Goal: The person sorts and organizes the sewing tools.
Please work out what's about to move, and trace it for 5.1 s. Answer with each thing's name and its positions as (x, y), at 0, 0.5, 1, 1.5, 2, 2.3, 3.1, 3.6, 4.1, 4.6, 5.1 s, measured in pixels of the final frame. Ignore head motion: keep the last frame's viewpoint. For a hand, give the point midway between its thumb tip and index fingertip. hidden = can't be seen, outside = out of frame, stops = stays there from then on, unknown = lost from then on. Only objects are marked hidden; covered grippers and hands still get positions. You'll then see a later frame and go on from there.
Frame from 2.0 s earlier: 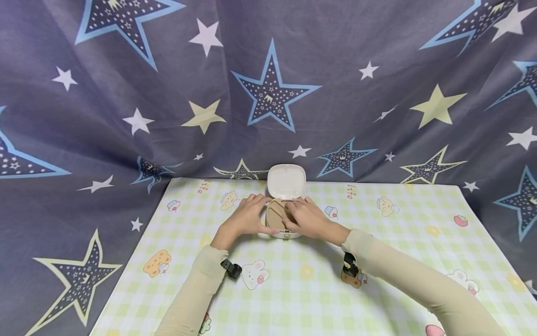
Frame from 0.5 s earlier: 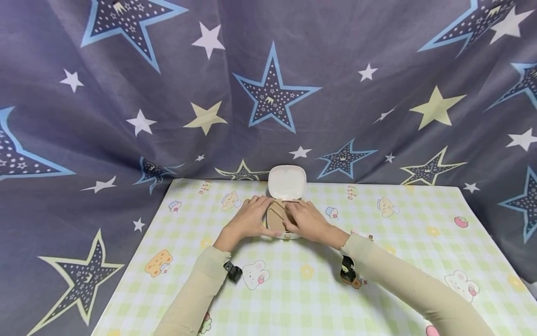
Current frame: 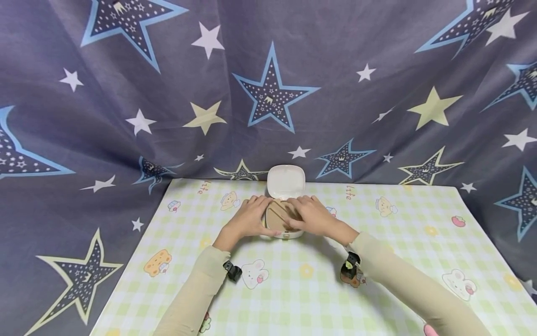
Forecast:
white thread snips with black cap: hidden (351, 249) (351, 249) (351, 249) (351, 248) (348, 245) (343, 237) (339, 237) (337, 237) (330, 220) (324, 199)
right hand: (279, 210) (301, 203) (315, 214) (326, 230) (330, 235) (329, 233) (338, 241) (336, 237) (334, 236) (326, 220) (320, 200)

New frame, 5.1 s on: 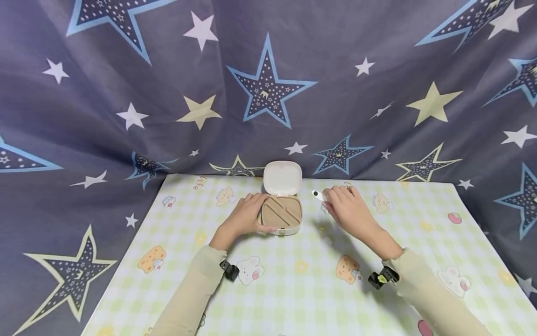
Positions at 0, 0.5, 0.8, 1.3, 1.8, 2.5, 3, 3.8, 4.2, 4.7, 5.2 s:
white thread snips with black cap: (321, 197) (308, 188) (299, 188) (289, 189) (283, 195) (279, 201) (276, 203) stops
right hand: (316, 197) (302, 189) (292, 189) (281, 190) (275, 197) (273, 202) (272, 204) (271, 205) stops

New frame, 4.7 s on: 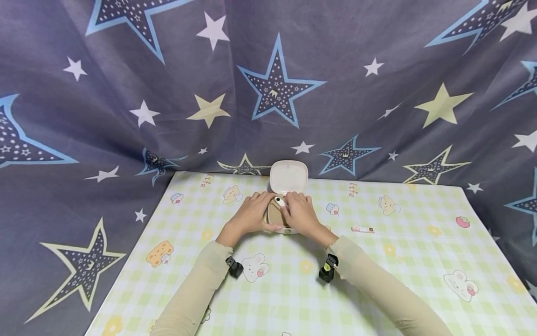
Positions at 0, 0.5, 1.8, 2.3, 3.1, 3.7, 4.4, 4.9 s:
right hand: (277, 207) (277, 207) (278, 206) (277, 207) (279, 208) (292, 203) (317, 211) (344, 219)

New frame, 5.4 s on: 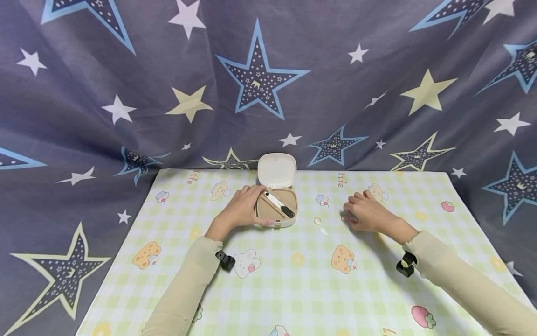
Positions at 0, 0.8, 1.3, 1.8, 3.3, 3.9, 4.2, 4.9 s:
small pink and white seam ripper: (347, 218) (346, 218) (343, 216) (331, 211) (292, 192) (283, 192) stops
right hand: (340, 217) (346, 219) (342, 218) (333, 212) (285, 191) (279, 196) stops

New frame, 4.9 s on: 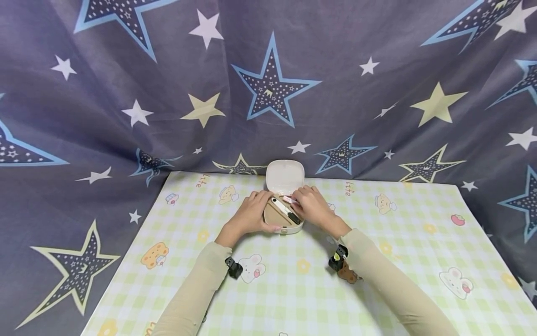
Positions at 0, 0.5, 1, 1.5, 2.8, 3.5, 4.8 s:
right hand: (286, 201) (286, 202) (286, 202) (286, 202) (286, 203) (286, 202) (314, 219)

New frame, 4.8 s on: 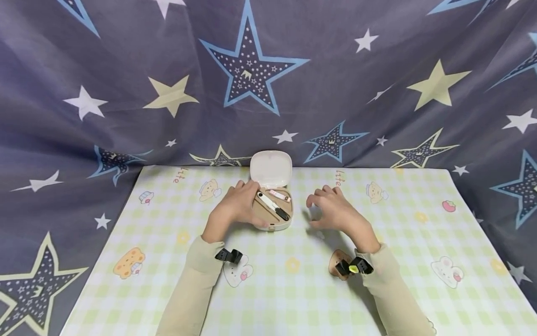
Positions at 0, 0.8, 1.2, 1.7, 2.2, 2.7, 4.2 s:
right hand: (303, 215) (308, 222) (307, 218) (307, 218) (304, 208) (293, 193) (248, 207)

